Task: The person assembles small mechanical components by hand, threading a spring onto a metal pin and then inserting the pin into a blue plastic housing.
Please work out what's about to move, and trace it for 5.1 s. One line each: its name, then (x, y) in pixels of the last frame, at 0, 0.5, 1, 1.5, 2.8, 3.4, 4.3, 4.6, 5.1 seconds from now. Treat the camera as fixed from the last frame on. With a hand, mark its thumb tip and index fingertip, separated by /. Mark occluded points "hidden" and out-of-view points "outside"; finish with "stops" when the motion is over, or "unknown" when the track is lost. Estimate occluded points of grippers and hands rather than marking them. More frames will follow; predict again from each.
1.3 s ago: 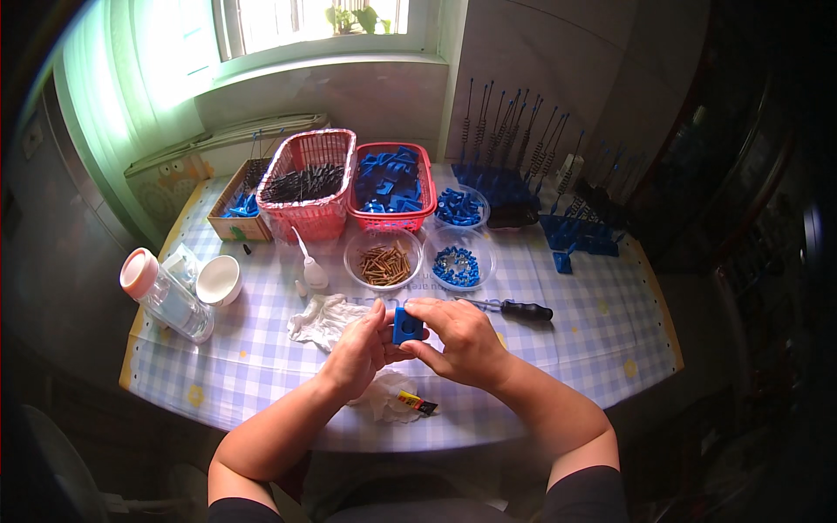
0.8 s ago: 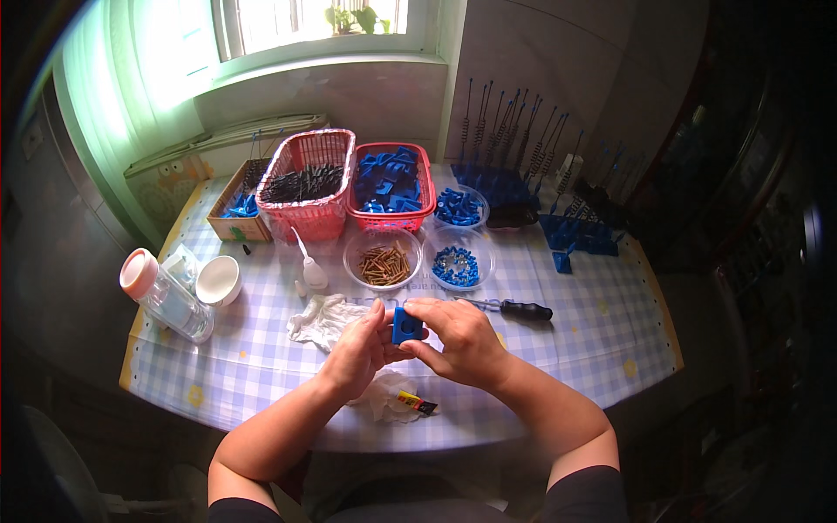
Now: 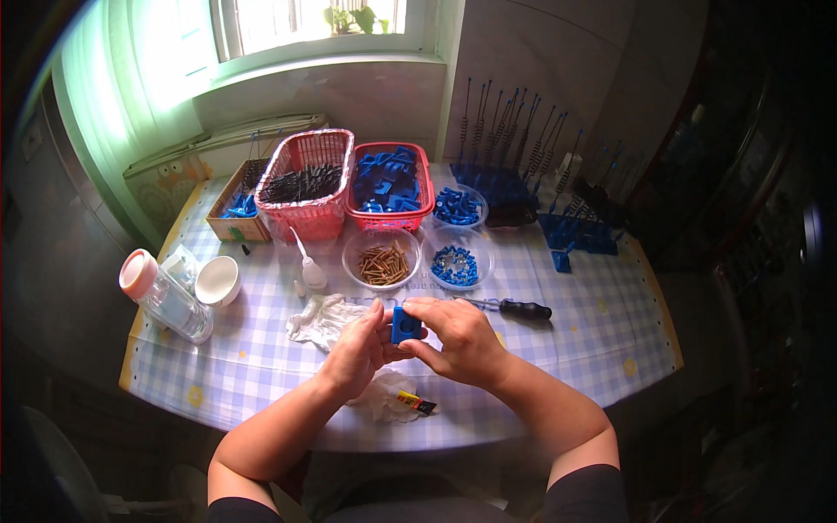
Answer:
left hand: (374, 300)/(416, 314) (373, 300)/(415, 313) (366, 299)/(411, 314) (359, 295)/(407, 310) stops

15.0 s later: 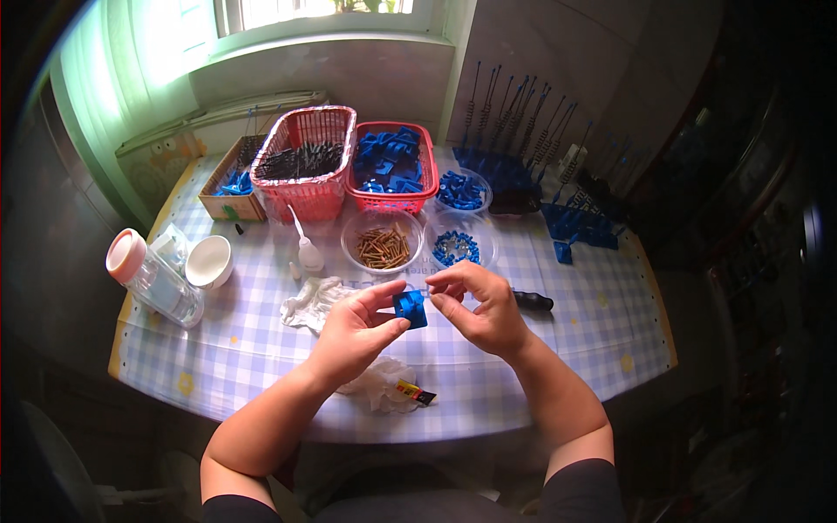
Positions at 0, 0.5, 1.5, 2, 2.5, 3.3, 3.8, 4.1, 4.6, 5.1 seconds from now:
blue plastic housing with square base: (411, 309) (412, 311) (419, 313) (414, 327) (416, 319) (436, 330) (438, 342) stops
left hand: (407, 322)/(406, 284) (412, 330)/(405, 285) (414, 322)/(408, 297) (395, 312)/(399, 306) (399, 307)/(396, 303) (371, 288)/(374, 306) (374, 283)/(376, 301) (380, 286)/(381, 265) stops
right hand: (435, 303)/(432, 287) (429, 316)/(420, 303) (433, 309)/(426, 298) (425, 323)/(419, 313) (430, 318)/(425, 308) (447, 326)/(443, 316) (442, 327)/(447, 315) (449, 276)/(450, 276) (337, 152)/(349, 147) (318, 158)/(323, 145)

